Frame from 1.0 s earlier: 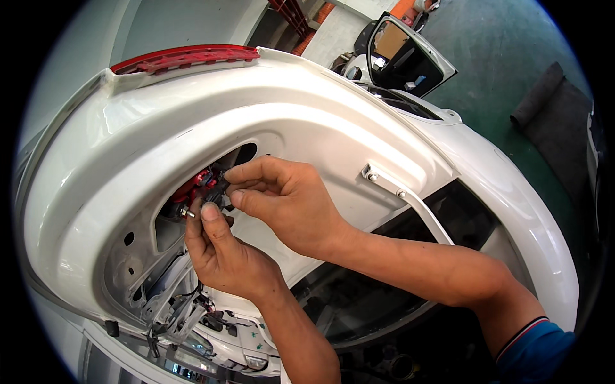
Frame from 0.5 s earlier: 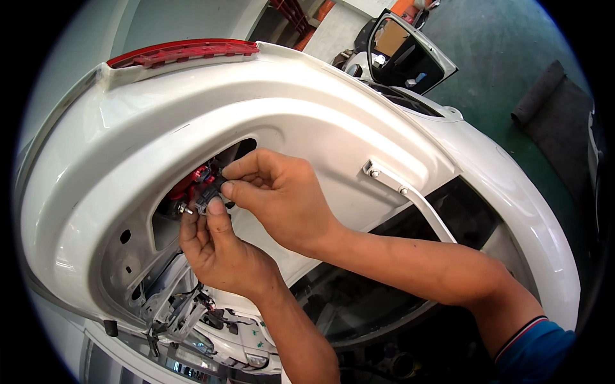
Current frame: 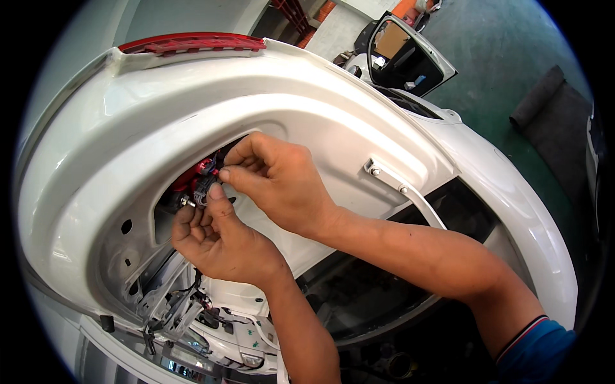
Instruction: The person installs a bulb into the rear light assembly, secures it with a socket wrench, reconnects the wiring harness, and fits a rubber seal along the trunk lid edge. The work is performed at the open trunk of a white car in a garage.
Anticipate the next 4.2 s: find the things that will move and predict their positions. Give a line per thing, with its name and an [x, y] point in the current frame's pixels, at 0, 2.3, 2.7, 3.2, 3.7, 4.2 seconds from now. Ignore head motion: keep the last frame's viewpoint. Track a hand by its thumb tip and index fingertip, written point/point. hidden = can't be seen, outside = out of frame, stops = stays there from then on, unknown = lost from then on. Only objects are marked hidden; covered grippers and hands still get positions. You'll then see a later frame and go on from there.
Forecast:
small gray wiring harness connector: [204, 189] [224, 171] hidden hidden hidden hidden
right hand: [227, 174]/[235, 166] [272, 215]/[277, 209] [448, 315]/[442, 307] [496, 342]/[494, 337] [508, 376]/[507, 372] outside

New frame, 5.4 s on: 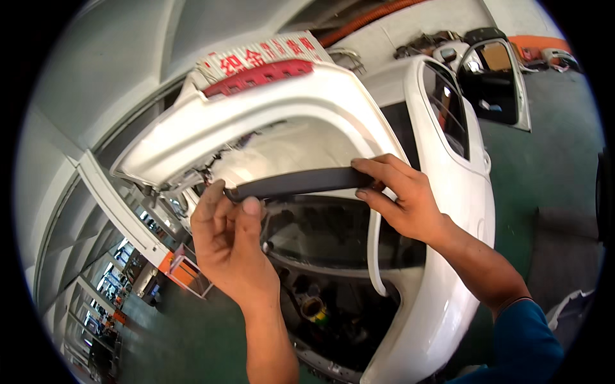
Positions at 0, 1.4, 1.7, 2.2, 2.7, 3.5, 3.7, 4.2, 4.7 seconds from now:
black rubber seal strip: [300, 180] [300, 88] [333, 123] [326, 132] [322, 122] [304, 70] [302, 68] [285, 70] [280, 66]
left hand: [249, 198]/[218, 180] [223, 146]/[202, 142] [263, 201]/[254, 202] [261, 210]/[254, 209] [247, 200]/[237, 193] [210, 139]/[194, 139] [206, 134]/[191, 134] [212, 127]/[198, 125] [208, 119]/[184, 128]
right hand: [364, 196]/[358, 166] [323, 101]/[321, 85] [352, 124]/[354, 114] [348, 133]/[355, 113] [340, 126]/[346, 106] [325, 84]/[328, 68] [320, 85]/[321, 63] [313, 86]/[311, 68] [316, 83]/[310, 63]

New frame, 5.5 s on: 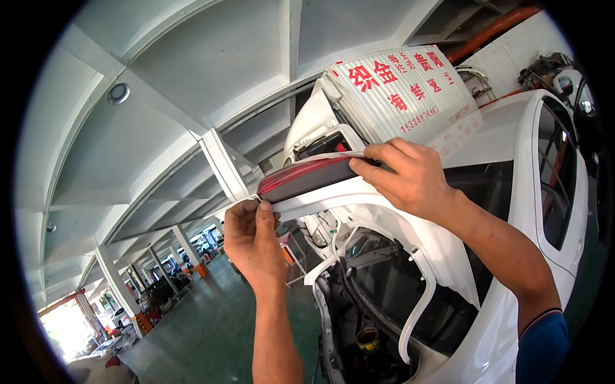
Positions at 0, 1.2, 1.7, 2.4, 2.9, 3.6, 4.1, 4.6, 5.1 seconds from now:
black rubber seal strip: [312, 180] [322, 177] [325, 176] [320, 178] [323, 177] [315, 178] [311, 180] [309, 181] [314, 179]
left hand: [265, 204]/[260, 206] [278, 206]/[280, 186] [279, 207]/[279, 186] [285, 202]/[291, 179] [288, 204]/[290, 186] [288, 206]/[287, 187] [286, 192]/[278, 180] [289, 187]/[281, 174] [297, 203]/[296, 186]
right hand: [374, 175]/[360, 163] [359, 183]/[346, 158] [364, 179]/[349, 149] [361, 181]/[340, 166] [366, 170]/[354, 151] [355, 170]/[356, 156] [348, 170]/[352, 154] [338, 172]/[343, 157] [340, 180]/[329, 156]

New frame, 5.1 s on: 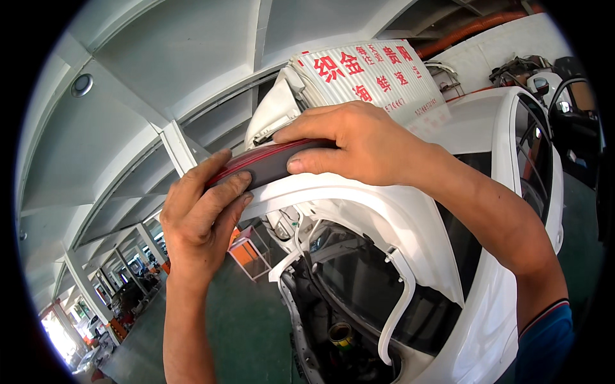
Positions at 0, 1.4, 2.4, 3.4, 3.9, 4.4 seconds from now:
black rubber seal strip: [269, 168] [278, 166] [287, 162] [288, 161] [259, 172] [257, 172]
left hand: [248, 200]/[245, 177] [253, 192]/[232, 160] [267, 188]/[270, 158] [270, 180]/[278, 152] [227, 206]/[210, 170] [218, 196]/[192, 195]
right hand: [302, 169]/[289, 138] [321, 172]/[320, 141] [312, 155]/[308, 136] [312, 171]/[321, 153] [311, 173]/[298, 142] [319, 170]/[299, 145]

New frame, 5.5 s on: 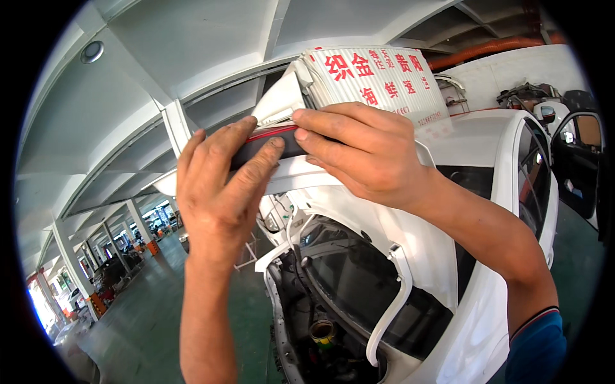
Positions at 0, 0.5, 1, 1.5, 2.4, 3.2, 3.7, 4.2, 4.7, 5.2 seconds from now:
black rubber seal strip: [290, 145] [306, 141] [303, 144] [291, 143] [259, 148] [267, 144] [272, 144] [274, 153] [304, 199] [344, 238]
left hand: [264, 166]/[275, 140] [261, 164]/[270, 143] [245, 169]/[266, 144] [269, 166]/[285, 132] [234, 179]/[211, 135] [228, 176]/[200, 146] [229, 176]/[223, 167] [219, 154]/[236, 165] [248, 221]/[266, 225] [280, 244]/[278, 218]
right hand: [317, 159]/[305, 134] [369, 157]/[354, 119] [357, 157]/[361, 132] [319, 158]/[310, 116] [266, 170]/[264, 129] [271, 163]/[250, 125] [294, 157]/[262, 132] [295, 160]/[261, 140] [359, 198]/[333, 168] [375, 278]/[355, 250]

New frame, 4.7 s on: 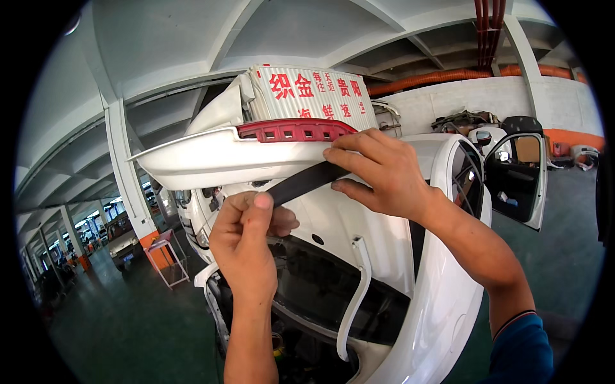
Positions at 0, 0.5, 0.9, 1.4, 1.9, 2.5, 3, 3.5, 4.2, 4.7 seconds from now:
black rubber seal strip: [306, 181] [331, 219] [342, 238] [341, 243] [338, 245] [335, 244] [344, 242] [340, 242] [333, 204] [310, 150]
left hand: [260, 196]/[268, 204] [286, 220]/[276, 200] [319, 230]/[312, 209] [313, 225]/[311, 216] [305, 223]/[303, 215] [307, 224]/[301, 214] [331, 235]/[317, 219] [325, 231]/[312, 219] [303, 214]/[271, 179] [266, 161]/[248, 150]
right hand: [342, 187]/[330, 158] [364, 247]/[339, 230] [373, 253]/[344, 256] [371, 252]/[344, 262] [366, 249]/[340, 262] [365, 248]/[339, 270] [365, 254]/[340, 277] [364, 254]/[339, 278] [366, 225]/[359, 195] [374, 156]/[379, 129]

